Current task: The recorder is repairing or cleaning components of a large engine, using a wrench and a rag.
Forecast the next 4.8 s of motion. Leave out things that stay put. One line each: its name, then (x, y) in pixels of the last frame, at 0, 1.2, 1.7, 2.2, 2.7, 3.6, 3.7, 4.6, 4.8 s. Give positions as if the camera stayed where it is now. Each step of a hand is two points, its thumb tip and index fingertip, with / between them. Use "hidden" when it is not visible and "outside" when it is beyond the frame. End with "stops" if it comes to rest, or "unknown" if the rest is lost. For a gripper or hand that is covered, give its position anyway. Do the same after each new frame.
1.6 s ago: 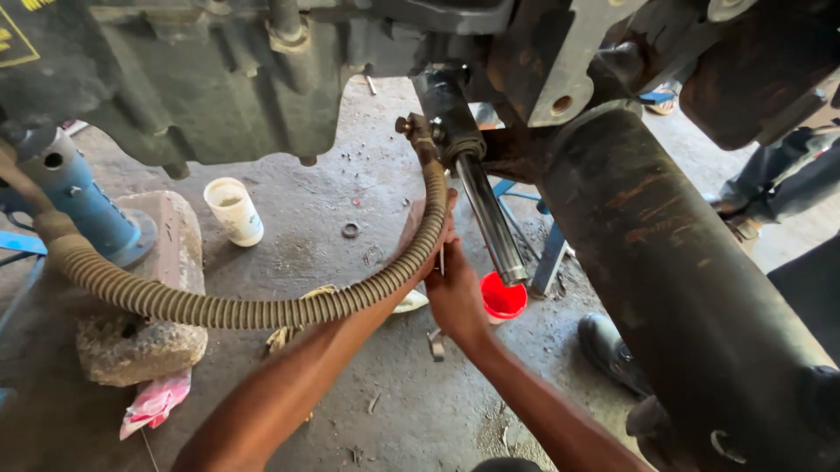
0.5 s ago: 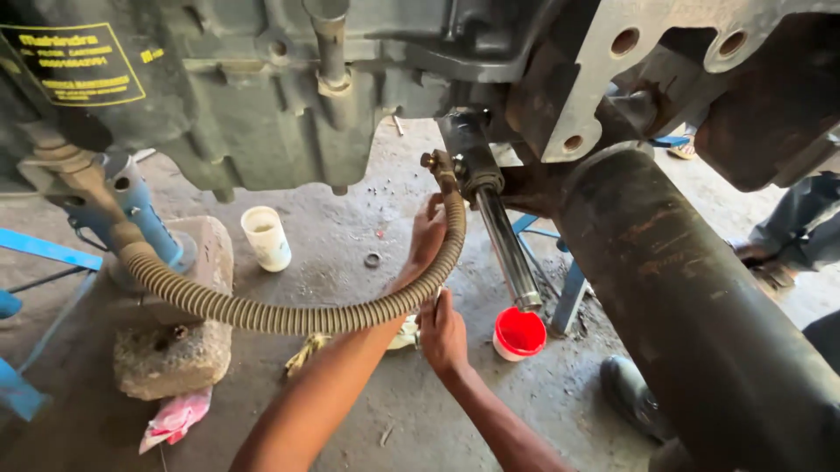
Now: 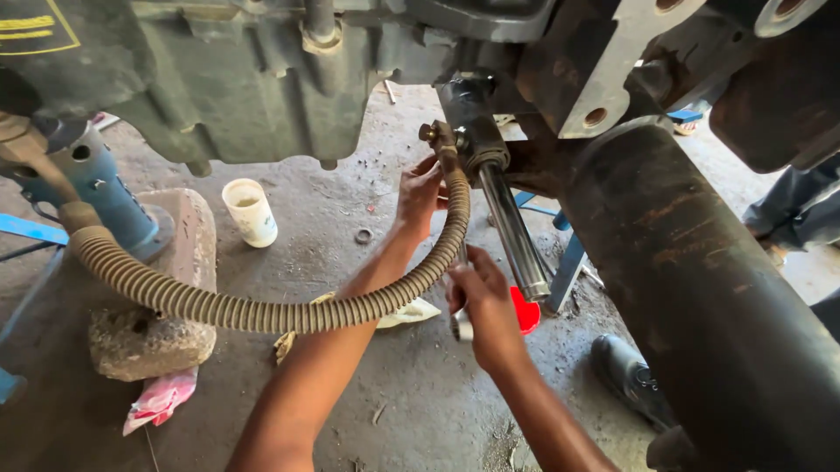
silver ring wrench: (462, 260) (449, 225) (454, 252) (424, 244) (448, 273) (455, 287) (452, 294) (479, 287) (470, 278)
off-white rag: (408, 312) (408, 312) (408, 312) (408, 312) (408, 312) (430, 218) (439, 228) (445, 252) (448, 247)
left hand: (448, 158)/(458, 159) (453, 164)/(458, 157) (450, 165)/(459, 164) (461, 169)/(460, 160) (445, 179)/(453, 184) (417, 196)/(423, 191) (424, 187)/(437, 176) (459, 176)/(466, 185) (462, 174)/(468, 184)
right hand: (455, 268)/(449, 253) (444, 226)/(445, 222) (446, 223)/(447, 216) (438, 224)/(442, 216) (433, 233)/(431, 215) (446, 245)/(445, 238) (446, 253)/(449, 240) (451, 235)/(447, 245) (449, 245)/(448, 240)

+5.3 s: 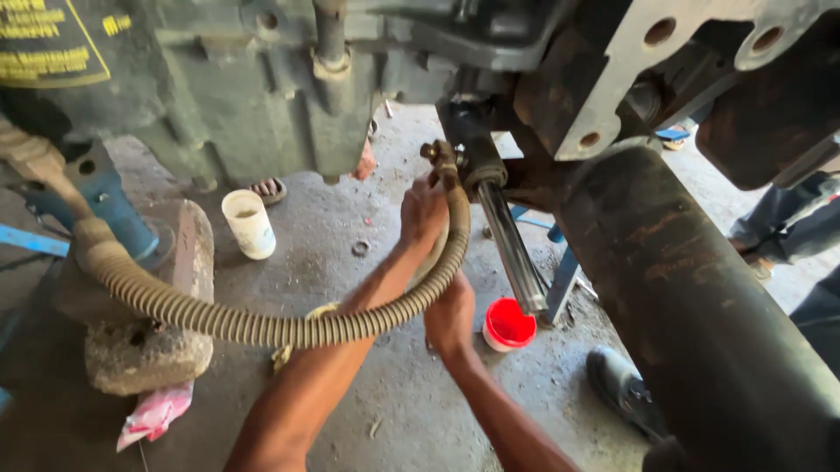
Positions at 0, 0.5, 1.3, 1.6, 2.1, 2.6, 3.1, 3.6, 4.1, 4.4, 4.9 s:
silver ring wrench: (440, 282) (438, 283) (436, 284) (442, 278) (437, 282) (445, 283) (414, 260) (392, 261) (380, 226) (389, 222) (420, 268)
off-white rag: (434, 252) (440, 248) (436, 246) (436, 246) (436, 247) (417, 258) (386, 267) (369, 255) (347, 250) (357, 254) (356, 243)
left hand: (452, 172)/(455, 187) (457, 187)/(456, 177) (452, 173)/(461, 189) (450, 178)/(450, 181) (443, 184)/(450, 196) (431, 182)/(440, 189) (417, 147)/(423, 150) (422, 146)/(426, 153) (425, 148)/(426, 146) (419, 147)/(431, 138) (424, 150)/(430, 157)
right hand: (430, 278)/(430, 273) (425, 268)/(429, 262) (431, 286)/(437, 274) (437, 262)/(439, 262) (431, 278)/(437, 269) (436, 291)/(437, 294) (406, 272)/(409, 256) (386, 271)/(377, 267) (366, 231)/(372, 213) (363, 229)/(366, 227) (414, 251)/(408, 239)

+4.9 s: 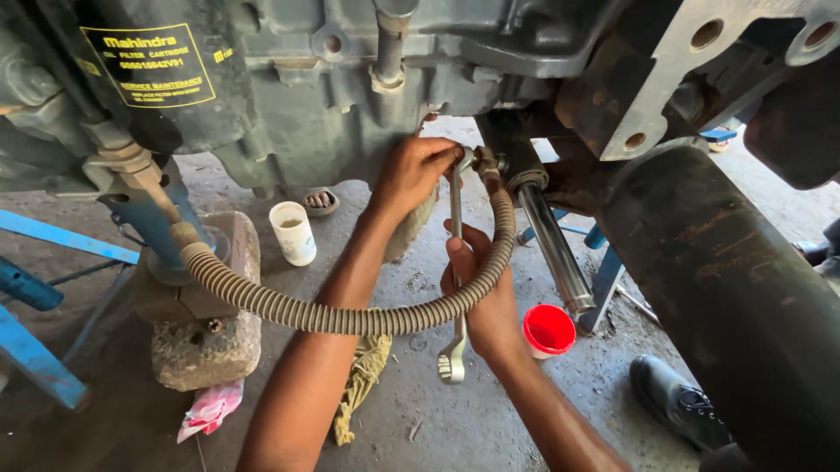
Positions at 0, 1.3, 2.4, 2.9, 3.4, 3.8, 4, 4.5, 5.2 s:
silver ring wrench: (457, 260) (438, 246) (437, 237) (428, 226) (430, 204) (438, 235) (458, 254) (432, 204) (418, 210)
left hand: (458, 151)/(464, 157) (451, 150)/(449, 152) (459, 150)/(460, 147) (457, 145)/(456, 143) (459, 151)/(464, 143) (456, 151)/(460, 141) (457, 148)/(459, 152) (459, 151)/(471, 136) (451, 146)/(460, 138)
right hand: (453, 241)/(446, 232) (428, 247)/(432, 233) (428, 242)/(438, 223) (419, 235)/(428, 217) (411, 214)/(416, 199) (429, 234)/(433, 221) (448, 227)/(442, 216) (406, 214)/(411, 202) (404, 211)/(410, 205)

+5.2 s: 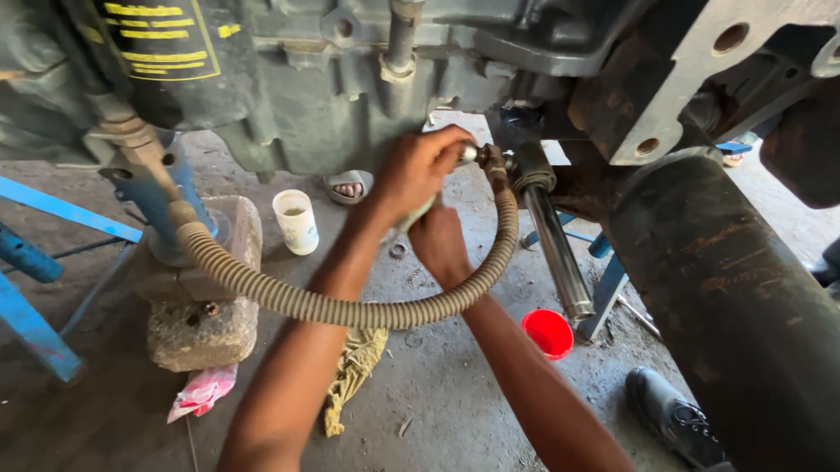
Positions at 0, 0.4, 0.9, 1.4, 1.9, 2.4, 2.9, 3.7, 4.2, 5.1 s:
silver ring wrench: (423, 210) (449, 255) (428, 217) (439, 213) (454, 253) (441, 184) (457, 253) (437, 197) (446, 243) (430, 225)
left hand: (460, 147)/(469, 138) (466, 146)/(470, 142) (465, 148)/(472, 143) (467, 152)/(478, 140) (466, 143)/(468, 147) (462, 148)/(470, 139) (462, 146)/(460, 154) (463, 141)/(471, 136) (466, 143)/(463, 143) (464, 138)/(466, 136)
right hand: (408, 210)/(415, 204) (449, 231)/(445, 212) (421, 219)/(431, 209) (426, 215)/(433, 200) (445, 218)/(436, 213) (407, 194)/(406, 187) (458, 228)/(435, 220) (405, 219)/(405, 216) (439, 233)/(432, 220) (422, 227)/(417, 218)

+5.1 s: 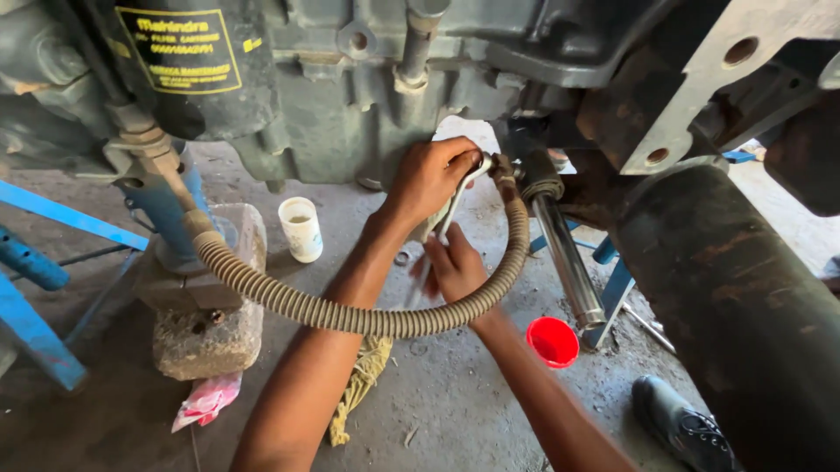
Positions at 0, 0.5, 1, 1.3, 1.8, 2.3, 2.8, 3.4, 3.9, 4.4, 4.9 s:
silver ring wrench: (440, 240) (451, 196) (467, 268) (448, 210) (456, 257) (459, 196) (454, 201) (441, 240) (454, 251) (447, 194) (479, 265)
right hand: (432, 241)/(426, 233) (411, 213)/(412, 206) (465, 248)/(458, 231) (416, 221)/(419, 206) (449, 250)/(443, 234) (414, 215)/(416, 211) (416, 223)/(419, 223) (427, 244)/(436, 228) (449, 250)/(437, 246) (408, 212)/(408, 204) (479, 246)/(458, 234)

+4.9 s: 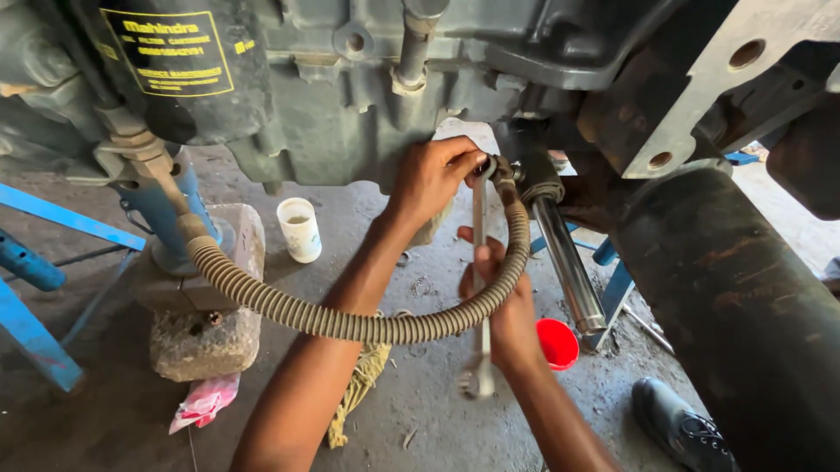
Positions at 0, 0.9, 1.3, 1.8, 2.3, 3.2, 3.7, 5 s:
silver ring wrench: (480, 269) (454, 257) (450, 189) (471, 265) (451, 251) (451, 246) (480, 262) (446, 250)
left hand: (480, 157)/(482, 159) (480, 157)/(481, 155) (474, 151)/(482, 142) (473, 158)/(474, 160) (483, 155)/(483, 155) (477, 147)/(477, 150) (481, 150)/(479, 157) (483, 150)/(479, 158)
right hand: (481, 250)/(459, 237) (455, 251)/(433, 251) (412, 212)/(412, 200) (480, 249)/(448, 240) (448, 251)/(430, 249) (446, 241)/(437, 228) (499, 247)/(452, 236) (436, 259)/(432, 245)

